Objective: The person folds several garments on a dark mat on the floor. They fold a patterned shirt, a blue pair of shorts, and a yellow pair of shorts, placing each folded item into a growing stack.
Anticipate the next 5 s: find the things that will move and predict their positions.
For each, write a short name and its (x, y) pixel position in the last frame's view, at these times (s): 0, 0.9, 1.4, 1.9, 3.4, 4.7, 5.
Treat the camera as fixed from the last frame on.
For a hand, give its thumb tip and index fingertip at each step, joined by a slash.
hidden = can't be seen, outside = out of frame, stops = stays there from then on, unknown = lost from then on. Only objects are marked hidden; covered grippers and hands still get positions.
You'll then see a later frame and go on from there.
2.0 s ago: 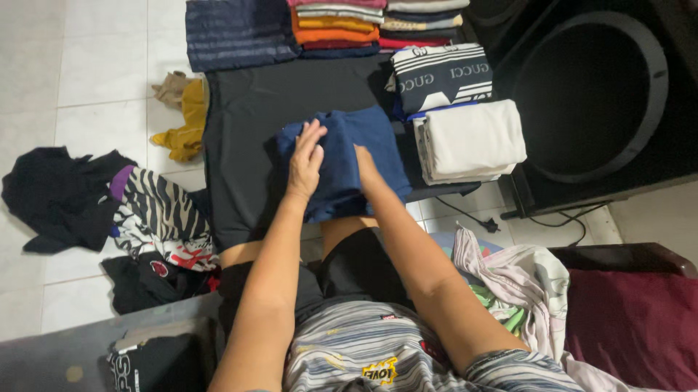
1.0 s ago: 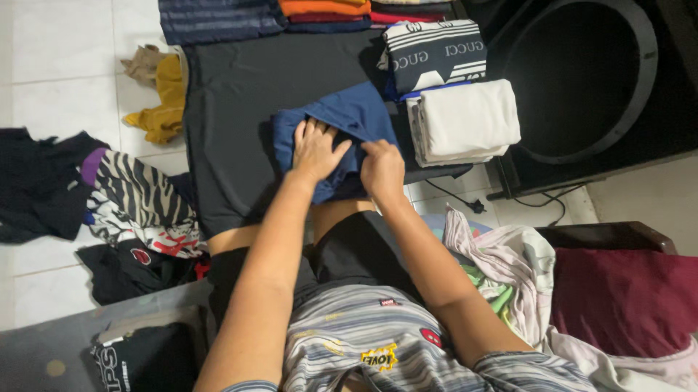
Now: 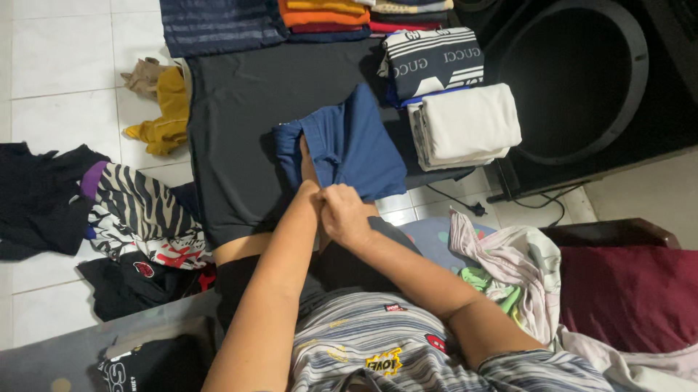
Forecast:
blue shorts: (341, 147) (331, 150) (318, 164) (318, 150) (305, 144) (319, 141) (313, 143)
left hand: (336, 162)/(337, 136) (342, 136)/(343, 119) (316, 148)/(315, 138) (325, 134)/(323, 124) (346, 153)/(350, 145) (286, 166)/(296, 157) (282, 173)/(288, 166)
right hand: (331, 201)/(323, 194) (352, 184)/(339, 172) (314, 185)/(312, 168) (316, 196)/(313, 193) (302, 160)/(310, 133) (300, 131)/(310, 107) (308, 127)/(320, 106)

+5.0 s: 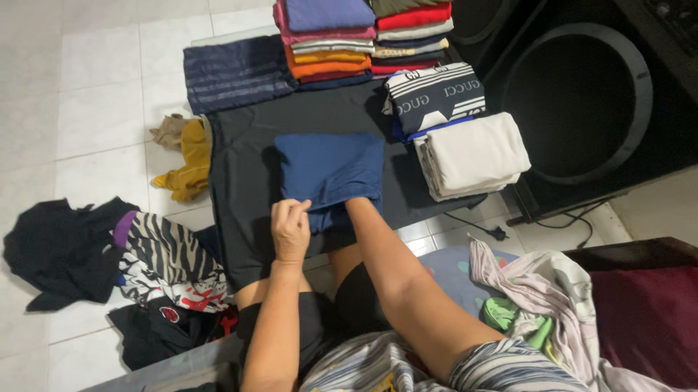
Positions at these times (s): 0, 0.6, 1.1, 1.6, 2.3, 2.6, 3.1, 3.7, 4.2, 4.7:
left hand: (302, 210)/(307, 202) (306, 218)/(309, 216) (309, 227)/(310, 225) (304, 226)/(307, 220) (304, 222)/(307, 216) (301, 215)/(303, 207) (298, 210)/(300, 205) (306, 214)/(312, 212) (350, 239)/(340, 198) (353, 225)/(349, 195)
right hand: (325, 162)/(335, 141) (329, 159)/(337, 139) (330, 155)/(339, 137) (311, 180)/(313, 158) (309, 184)/(309, 163) (309, 200)/(307, 178) (318, 225)/(315, 208) (374, 208)/(366, 192) (352, 185)/(350, 163) (386, 173)/(374, 163)

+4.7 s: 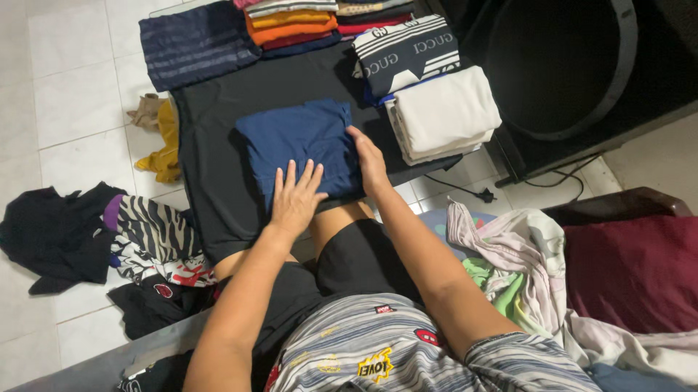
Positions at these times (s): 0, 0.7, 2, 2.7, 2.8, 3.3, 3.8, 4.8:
blue shorts: (302, 150) (301, 141) (295, 130) (299, 173) (297, 171) (277, 177) (271, 170) (394, 65)
left hand: (326, 196)/(319, 165) (317, 187)/(304, 156) (311, 160)/(291, 144) (252, 177)/(265, 175) (248, 184)/(260, 179) (265, 194)/(245, 183) (262, 171)/(238, 152) (375, 69)/(367, 52)
right hand: (359, 140)/(348, 131) (359, 146)/(358, 131) (351, 153)/(352, 128) (344, 168)/(338, 162) (342, 171)/(336, 167) (341, 197)/(341, 189) (436, 101)/(446, 81) (430, 108)/(439, 87)

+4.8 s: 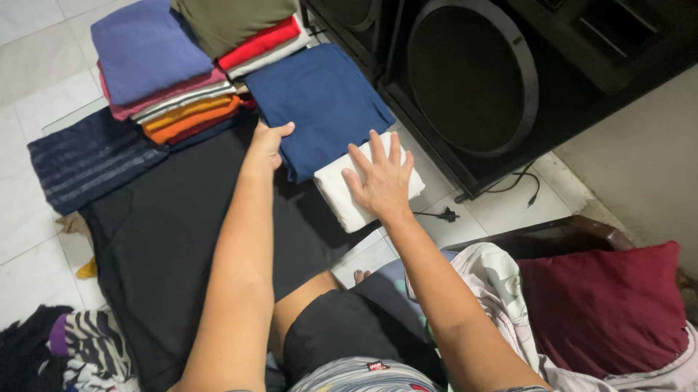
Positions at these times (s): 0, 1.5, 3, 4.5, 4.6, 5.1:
blue shorts: (318, 107) (271, 114) stops
yellow shorts: (87, 268) (87, 268) (87, 268) (168, 222) (171, 225) (182, 251)
left hand: (292, 126)/(281, 107) (175, 321)/(165, 324) (174, 255)/(167, 254) (159, 262)/(141, 264) (161, 258)/(155, 264) (133, 244)/(122, 240)
right hand: (345, 173)/(351, 149) (156, 280)/(143, 263) (161, 259)/(150, 234) (237, 214)/(241, 186) (241, 214)/(238, 191) (216, 206)/(198, 194)

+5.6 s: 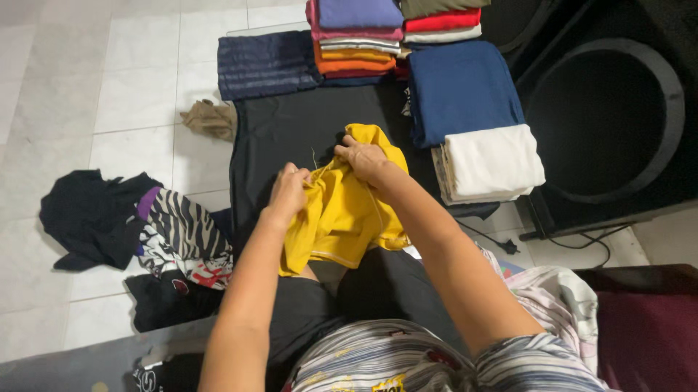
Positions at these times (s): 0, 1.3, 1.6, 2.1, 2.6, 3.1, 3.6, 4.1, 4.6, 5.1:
yellow shorts: (340, 207) (337, 169) (338, 187) (331, 222) (332, 240) (332, 230) (342, 217) (353, 205) (305, 107) (323, 164)
left hand: (299, 182)/(306, 180) (252, 144)/(236, 132) (259, 150)/(249, 148) (280, 154)/(267, 144) (332, 186)/(318, 175) (313, 210)/(283, 140) (310, 182)/(311, 160) (326, 213)/(325, 172) (211, 144)/(217, 127) (246, 201)/(245, 191)
right hand: (354, 167)/(336, 150) (441, 135)/(450, 133) (445, 140)/(455, 138) (386, 151)/(391, 143) (344, 186)/(343, 168) (358, 196)/(356, 162) (372, 187)/(357, 149) (359, 165)/(353, 145) (390, 80)/(392, 66) (401, 193)/(390, 185)

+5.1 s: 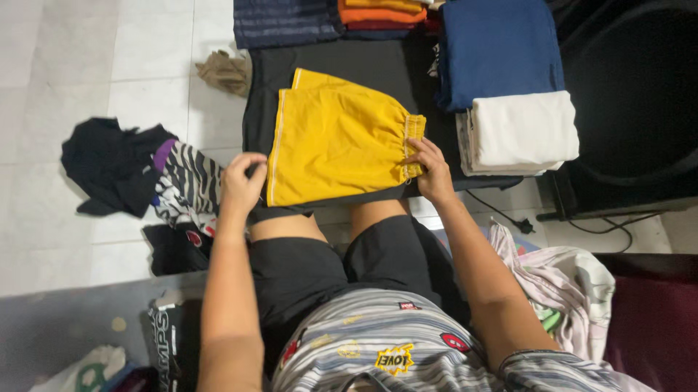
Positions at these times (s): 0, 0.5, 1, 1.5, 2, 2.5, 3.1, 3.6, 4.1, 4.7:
yellow shorts: (340, 139) (345, 150) (342, 135) (346, 132) (345, 143) (348, 141) (353, 143) (362, 145) (360, 142) (353, 136)
left hand: (263, 169)/(262, 160) (284, 114)/(282, 99) (282, 77)/(281, 73) (326, 94)/(328, 84) (340, 115)/(328, 89) (278, 162)/(259, 154) (296, 167)/(285, 163) (310, 170)/(307, 166) (307, 167)/(304, 168) (301, 167)/(296, 170)
right hand: (418, 170)/(407, 161) (428, 174)/(415, 162) (414, 120)/(414, 113) (388, 125)/(389, 106) (366, 139)/(370, 116) (373, 137)/(378, 114) (378, 140)/(382, 118) (386, 143)/(391, 121) (386, 143)/(389, 120) (381, 138)/(383, 114)

